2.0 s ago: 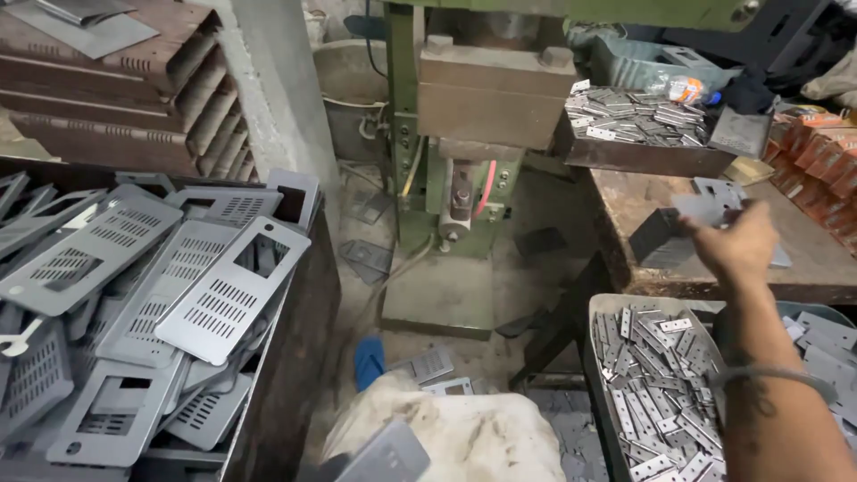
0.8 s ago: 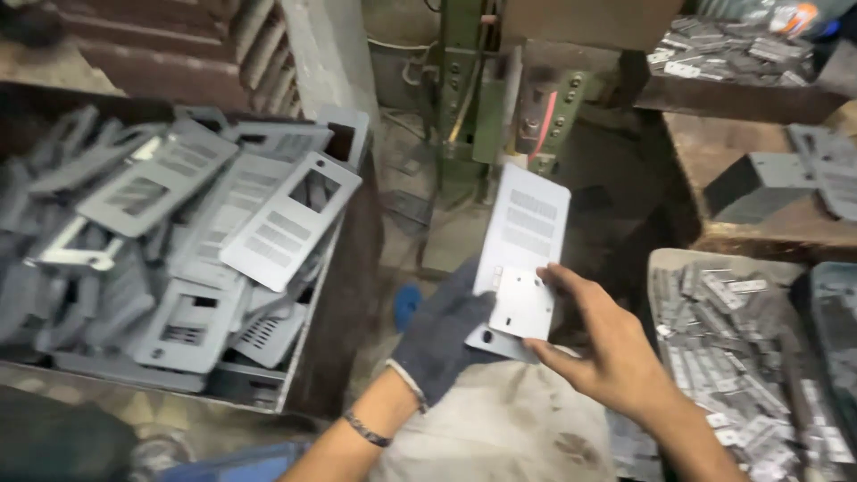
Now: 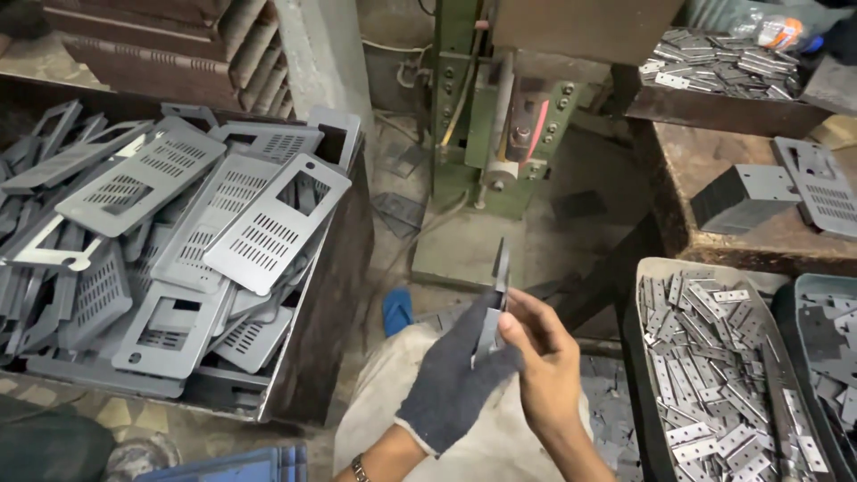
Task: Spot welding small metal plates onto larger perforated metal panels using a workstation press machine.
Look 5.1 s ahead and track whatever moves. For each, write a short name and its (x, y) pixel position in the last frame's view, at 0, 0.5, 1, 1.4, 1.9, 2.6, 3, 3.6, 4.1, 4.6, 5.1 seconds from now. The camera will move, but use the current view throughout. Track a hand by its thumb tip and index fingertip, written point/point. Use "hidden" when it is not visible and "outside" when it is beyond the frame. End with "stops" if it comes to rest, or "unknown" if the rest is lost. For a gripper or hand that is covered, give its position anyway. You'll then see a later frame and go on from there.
grey slotted metal panel: (493, 303) (501, 278) (535, 242) (520, 243) (504, 220) (531, 233) (525, 245) (541, 255) (540, 249) (543, 246) (547, 245)
small square metal plate: (497, 325) (473, 295) (474, 284) (481, 272) (508, 260) (506, 263) (493, 270) (504, 283) (501, 276) (502, 272) (508, 269)
left hand: (515, 356)/(493, 294) (401, 307)/(471, 279) (452, 311)/(468, 273) (445, 286)/(460, 262) (452, 346)/(465, 325) (449, 268)/(463, 247) (443, 272)/(468, 252) (470, 286)/(478, 270) (470, 284)/(476, 267) stops
right hand: (504, 319)/(509, 295) (459, 324)/(486, 287) (456, 323)/(490, 277) (468, 305)/(503, 263) (482, 292)/(518, 253) (493, 298)/(531, 263) (560, 281)/(571, 266) (543, 286)/(546, 277) (541, 279)/(545, 272) (545, 280)/(547, 270) (550, 276)/(554, 262)

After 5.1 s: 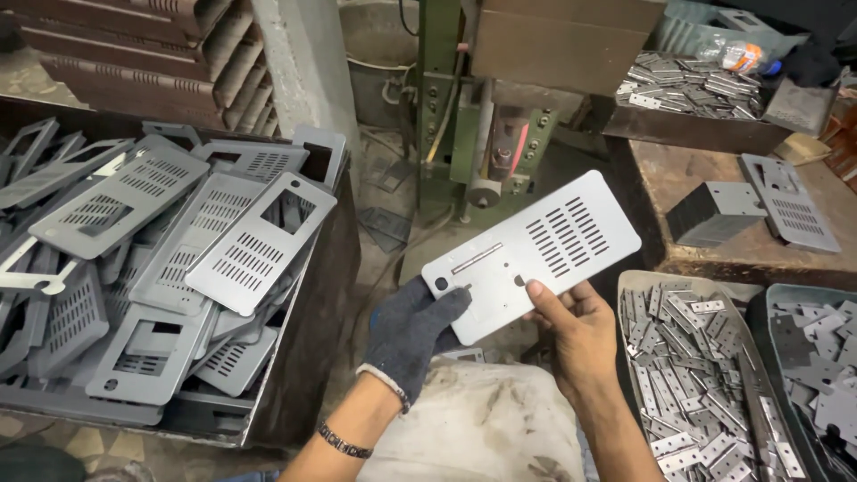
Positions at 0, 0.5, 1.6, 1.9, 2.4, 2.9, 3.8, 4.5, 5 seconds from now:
grey slotted metal panel: (530, 257) (547, 246) (530, 168) (535, 166) (546, 162) (542, 156) (555, 146) (566, 149) (607, 148)
small square metal plate: (493, 281) (503, 273) (500, 178) (505, 175) (512, 171) (509, 165) (520, 159) (529, 163) (553, 176)
left hand: (461, 293)/(464, 275) (465, 284)/(473, 270) (470, 177)/(467, 162) (477, 188)/(484, 187) (490, 178)/(496, 173) (487, 177)/(493, 173) (496, 178)/(501, 174) (506, 171)/(509, 179) (529, 214)/(533, 200)
right hand: (534, 287)/(537, 273) (547, 280)/(555, 260) (549, 166)/(548, 162) (555, 166)/(551, 162) (566, 160)/(562, 152) (561, 158)/(562, 153) (570, 155)/(571, 152) (581, 157)/(580, 151) (632, 172)/(620, 156)

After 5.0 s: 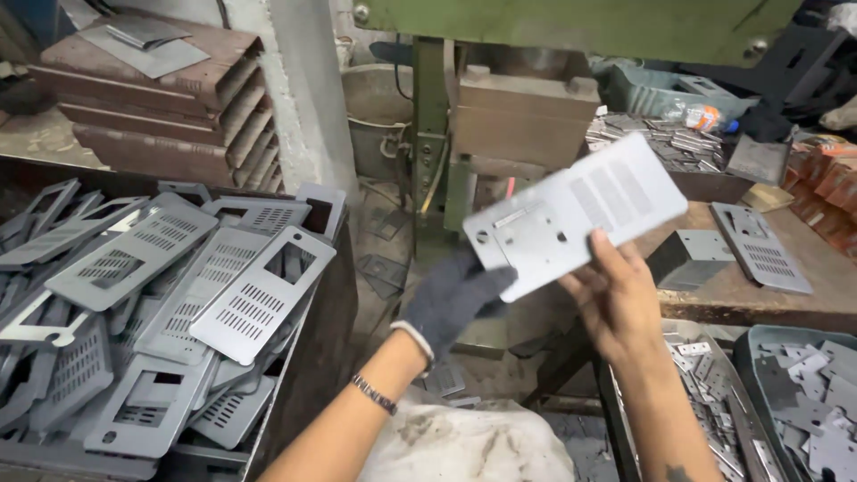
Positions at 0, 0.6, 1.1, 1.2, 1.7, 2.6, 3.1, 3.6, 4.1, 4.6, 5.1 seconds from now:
grey slotted metal panel: (576, 217) (780, 403) hidden hidden hidden hidden hidden hidden hidden hidden hidden
small square metal plate: (530, 241) (734, 396) hidden hidden hidden hidden hidden hidden hidden hidden hidden
dark grey work glove: (765, 123) (765, 123) (765, 123) (765, 123) (477, 114) (462, 171) (399, 273) (434, 284) (568, 303) hidden hidden
grey slotted metal panel with square window: (262, 295) (262, 295) (262, 295) (262, 295) (262, 295) (262, 295) (262, 295) (262, 295) (262, 295) (253, 291) (338, 285)
left hand: (509, 276)/(514, 262) (570, 430)/(572, 416) (463, 310)/(471, 317) (455, 256)/(461, 270) (463, 170)/(462, 156) (387, 176)/(396, 164) (352, 293)/(359, 233) (375, 298)/(392, 248) (367, 298)/(370, 280) (301, 332)/(268, 263) (337, 314)/(333, 280)
right hand: (600, 238)/(591, 222) (820, 457)/(788, 436) (714, 340)/(699, 342) (648, 305)/(646, 307) (575, 298)/(584, 295) (553, 270)/(550, 266) (471, 241)/(447, 223) (442, 256)/(428, 234) (604, 281)/(590, 266) unknown

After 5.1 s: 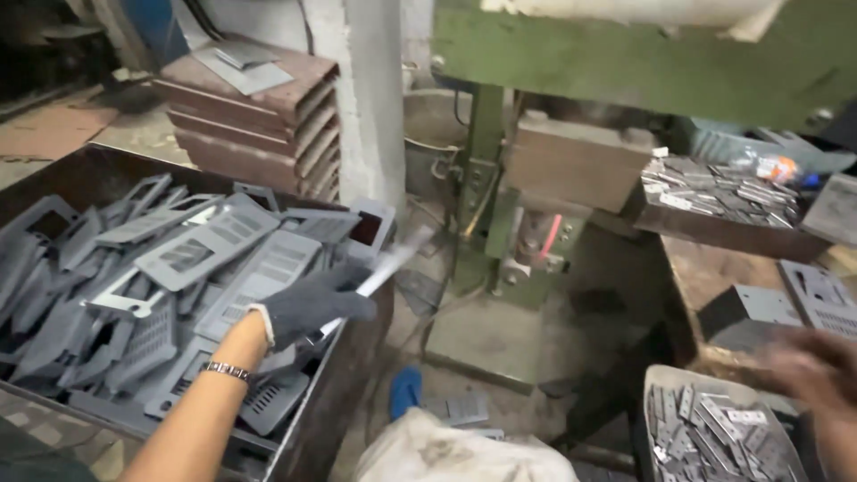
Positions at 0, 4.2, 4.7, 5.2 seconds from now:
grey slotted metal panel with square window: (375, 278) (534, 392) (472, 381) (467, 364)
small steel hinge: hidden (555, 434) (548, 414) (502, 402)
left hand: (371, 310)/(370, 279) (520, 432)/(523, 408) (490, 419)/(511, 408) (466, 382)/(487, 373)
right hand: (734, 382)/(750, 332) (590, 446)/(587, 438) (573, 458)/(557, 429) (525, 422)/(519, 409)

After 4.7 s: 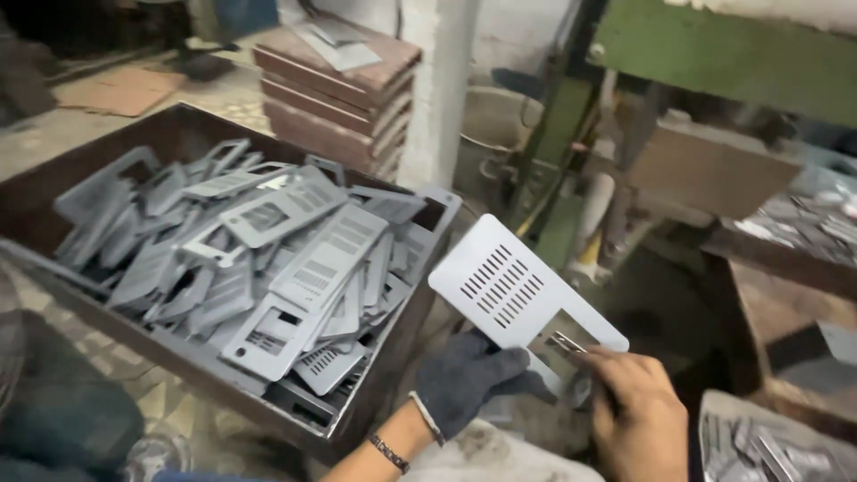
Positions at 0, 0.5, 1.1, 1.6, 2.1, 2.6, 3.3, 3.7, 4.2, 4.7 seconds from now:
grey slotted metal panel with square window: (526, 303) (509, 281) (493, 281) (498, 277) (503, 273) (509, 268) (497, 278) stops
small steel hinge: (569, 345) (527, 336) (526, 328) (536, 319) (543, 316) (530, 332) (523, 315) (530, 313) (548, 316) (548, 314)
left hand: (517, 352)/(534, 342) (490, 319)/(507, 311) (481, 333)/(494, 312) unknown
right hand: (595, 384)/(579, 358) (550, 353)/(543, 341) (551, 345)/(553, 339) (554, 332)/(566, 325) (559, 338)/(566, 317) (548, 342)/(546, 343) (564, 340)/(587, 324) (573, 345)/(563, 335) (602, 339)/(593, 320) (606, 333)/(594, 314)

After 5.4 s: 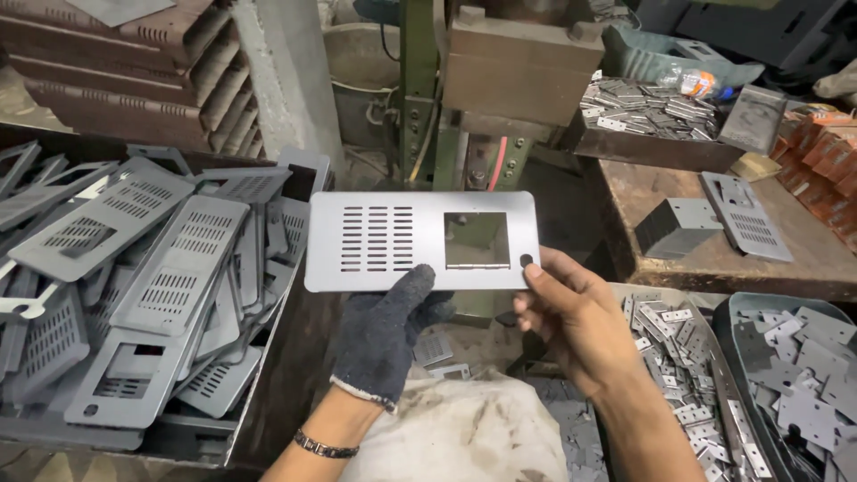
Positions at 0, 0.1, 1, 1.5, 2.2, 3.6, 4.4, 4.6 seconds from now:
grey slotted metal panel with square window: (422, 241) (419, 239) (439, 150) (437, 148) (461, 148) (418, 145) (519, 276) (524, 261)
small steel hinge: (477, 266) (474, 263) (486, 162) (488, 160) (508, 158) (462, 161) (471, 302) (481, 284)
left hand: (423, 276)/(422, 253) (420, 272)/(419, 251) (438, 162)/(437, 163) (409, 166)/(410, 165) (421, 161)/(418, 158) (350, 155)/(361, 146) (456, 329)/(455, 310) (465, 310)/(476, 313)
right hand: (533, 270)/(517, 257) (529, 267)/(514, 255) (534, 163)/(528, 165) (535, 162)/(530, 166) (561, 161)/(554, 160) (577, 204)/(563, 206) (567, 224)/(555, 217) (592, 199)/(577, 203)

